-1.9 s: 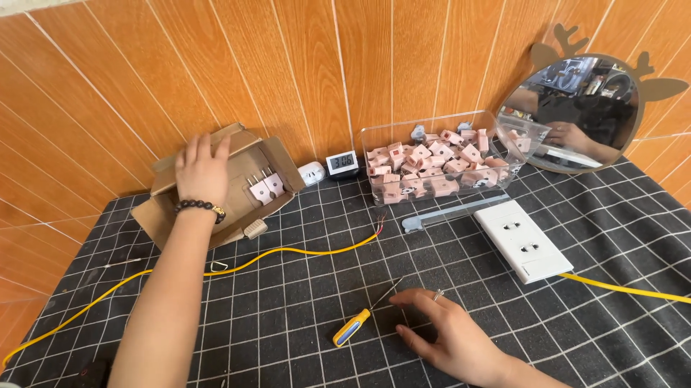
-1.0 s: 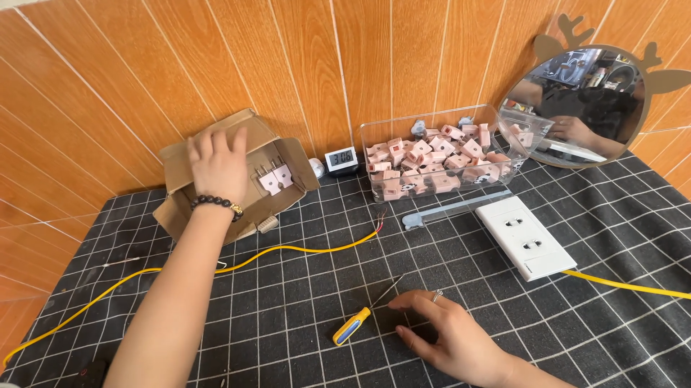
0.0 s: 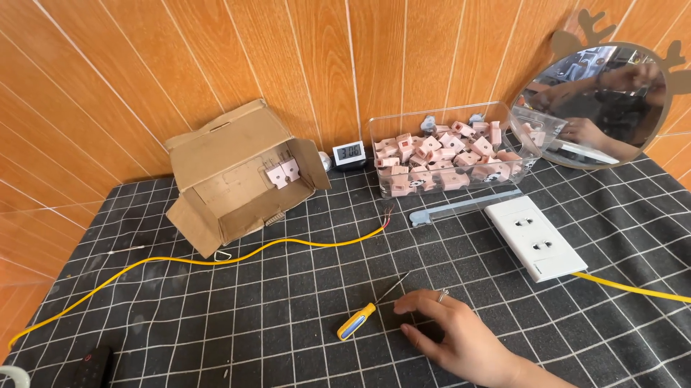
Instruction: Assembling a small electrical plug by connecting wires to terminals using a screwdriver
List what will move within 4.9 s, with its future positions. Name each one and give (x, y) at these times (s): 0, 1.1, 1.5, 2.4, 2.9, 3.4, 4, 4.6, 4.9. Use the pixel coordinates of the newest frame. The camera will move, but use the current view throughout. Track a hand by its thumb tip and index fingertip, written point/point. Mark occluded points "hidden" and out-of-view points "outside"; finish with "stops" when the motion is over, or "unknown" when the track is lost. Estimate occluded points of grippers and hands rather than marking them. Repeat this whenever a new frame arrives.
yellow-handled screwdriver: (363, 316) (363, 316) (363, 316) (363, 316) (367, 311) (354, 311) (364, 320) (363, 314) (379, 317)
pink plug casing: hidden hidden hidden (443, 220) (439, 283) (445, 284) (441, 282) (436, 280) (441, 271)
left hand: (556, 381)/(562, 381) (393, 172)/(392, 160) (407, 175)/(402, 161) (446, 252)/(452, 226) (372, 337)/(387, 304) (360, 316)/(362, 296) (365, 316)/(385, 307) (369, 312)/(380, 298) (374, 327)/(384, 301)
right hand: (404, 330)/(396, 312) (409, 310)/(404, 305) (408, 313)/(403, 309) (459, 252)/(408, 278) (447, 264)/(408, 265) (454, 268)/(414, 260) (452, 265)/(415, 259) (442, 274)/(417, 262) (443, 279)/(431, 253)

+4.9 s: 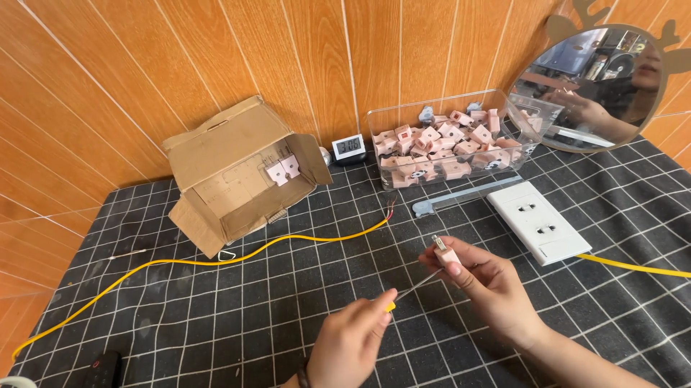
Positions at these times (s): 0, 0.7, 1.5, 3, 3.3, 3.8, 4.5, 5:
yellow-handled screwdriver: (389, 307) (376, 305) (370, 302) (369, 300) (372, 297) (366, 300) stops
left hand: (385, 317)/(393, 291) (358, 296)/(382, 299) (352, 292)/(368, 280) (362, 296)/(367, 271) (362, 297)/(370, 274) (374, 304)/(369, 276) (363, 295)/(372, 294) (364, 299)/(372, 298)
right hand: (450, 267)/(436, 242) (449, 274)/(434, 243) (442, 278)/(432, 239) (439, 267)/(424, 252) (439, 265)/(424, 254) (437, 272)/(426, 254) (437, 271)/(430, 255) (439, 264)/(442, 253)

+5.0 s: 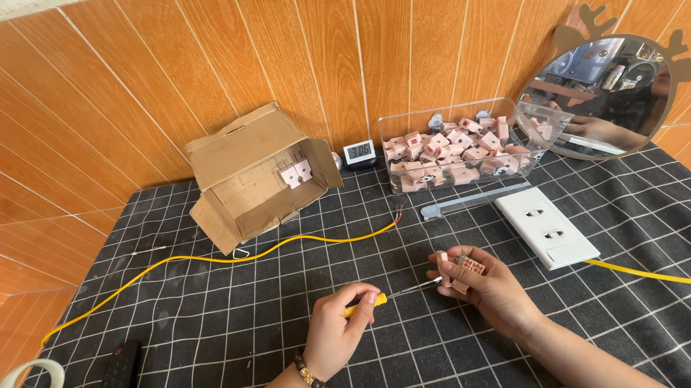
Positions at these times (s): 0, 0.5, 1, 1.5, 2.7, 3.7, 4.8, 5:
pink plug casing: (460, 269) (461, 266) (455, 272) (479, 243) (469, 257) (469, 246) stops
metal plug prong: hidden hidden hidden (441, 280) (441, 280) (448, 266) (445, 275) (445, 275)
small dark screw: hidden (440, 302) (444, 302) (433, 323) stops
left hand: (372, 296)/(380, 296) (383, 305)/(385, 307) (383, 304)/(386, 307) (379, 302)/(385, 304) (373, 301)/(381, 297) (376, 303)/(385, 293) (366, 295)/(381, 297) (376, 304)/(381, 288)
right hand: (446, 266)/(449, 256) (437, 268)/(444, 251) (453, 255)/(439, 253) (459, 253)/(470, 232) (456, 262)/(449, 252) (452, 264)/(446, 267) (447, 278)/(446, 278) (449, 274)/(446, 273)

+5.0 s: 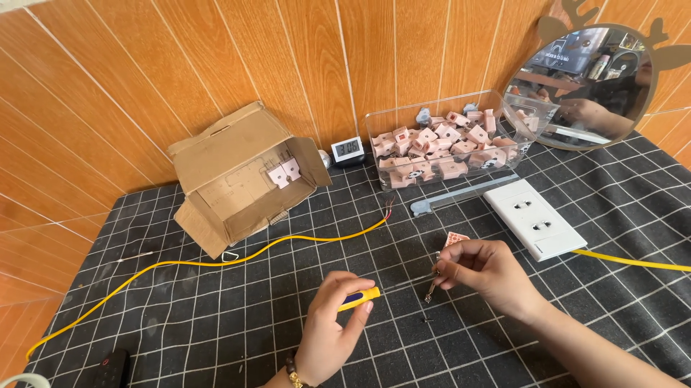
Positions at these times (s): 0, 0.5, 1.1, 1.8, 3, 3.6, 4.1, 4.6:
yellow-handled screwdriver: (368, 294) (371, 296) (369, 299) (367, 299) (365, 296) (368, 298) (370, 310) (366, 298)
metal plug prong: (436, 269) (436, 267) (437, 263) (435, 265) (456, 276) (461, 288) stops
metal plug prong: (429, 293) (429, 293) (429, 293) (429, 293) (429, 293) (439, 286) (433, 273) (440, 270)
left hand: (368, 301)/(372, 285) (367, 299)/(373, 288) (377, 309)/(378, 287) (371, 302)/(375, 294) (368, 303)/(374, 302) (371, 304)/(372, 299) (380, 314)/(379, 302) (369, 303)/(371, 292)
right hand: (440, 268)/(437, 268) (440, 269)/(437, 268) (441, 265)/(438, 266) (439, 266)/(437, 266) (445, 282)/(434, 276) (447, 290)/(445, 288) (439, 274)/(429, 268) (441, 274)/(433, 272)

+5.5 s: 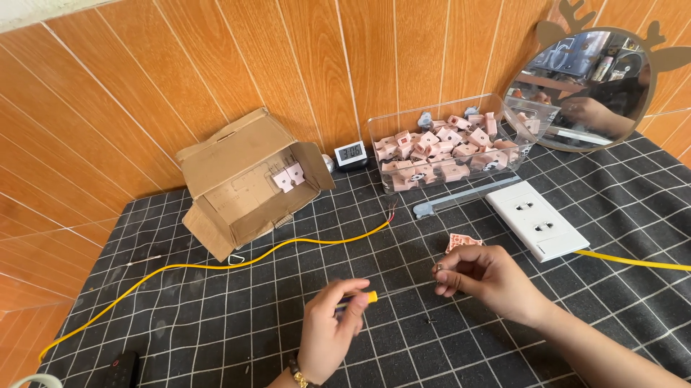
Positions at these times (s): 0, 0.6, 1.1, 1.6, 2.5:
metal plug prong: (437, 274) (440, 269) (437, 268) (436, 270) (444, 254)
left hand: (363, 297)/(369, 286) (373, 304)/(380, 289) (372, 299)/(376, 291) (373, 299)/(372, 286) (382, 313)/(384, 304)
right hand: (439, 280)/(437, 278) (442, 274)/(438, 271) (439, 274)/(437, 273) (439, 274)/(434, 273) (445, 255)/(441, 258)

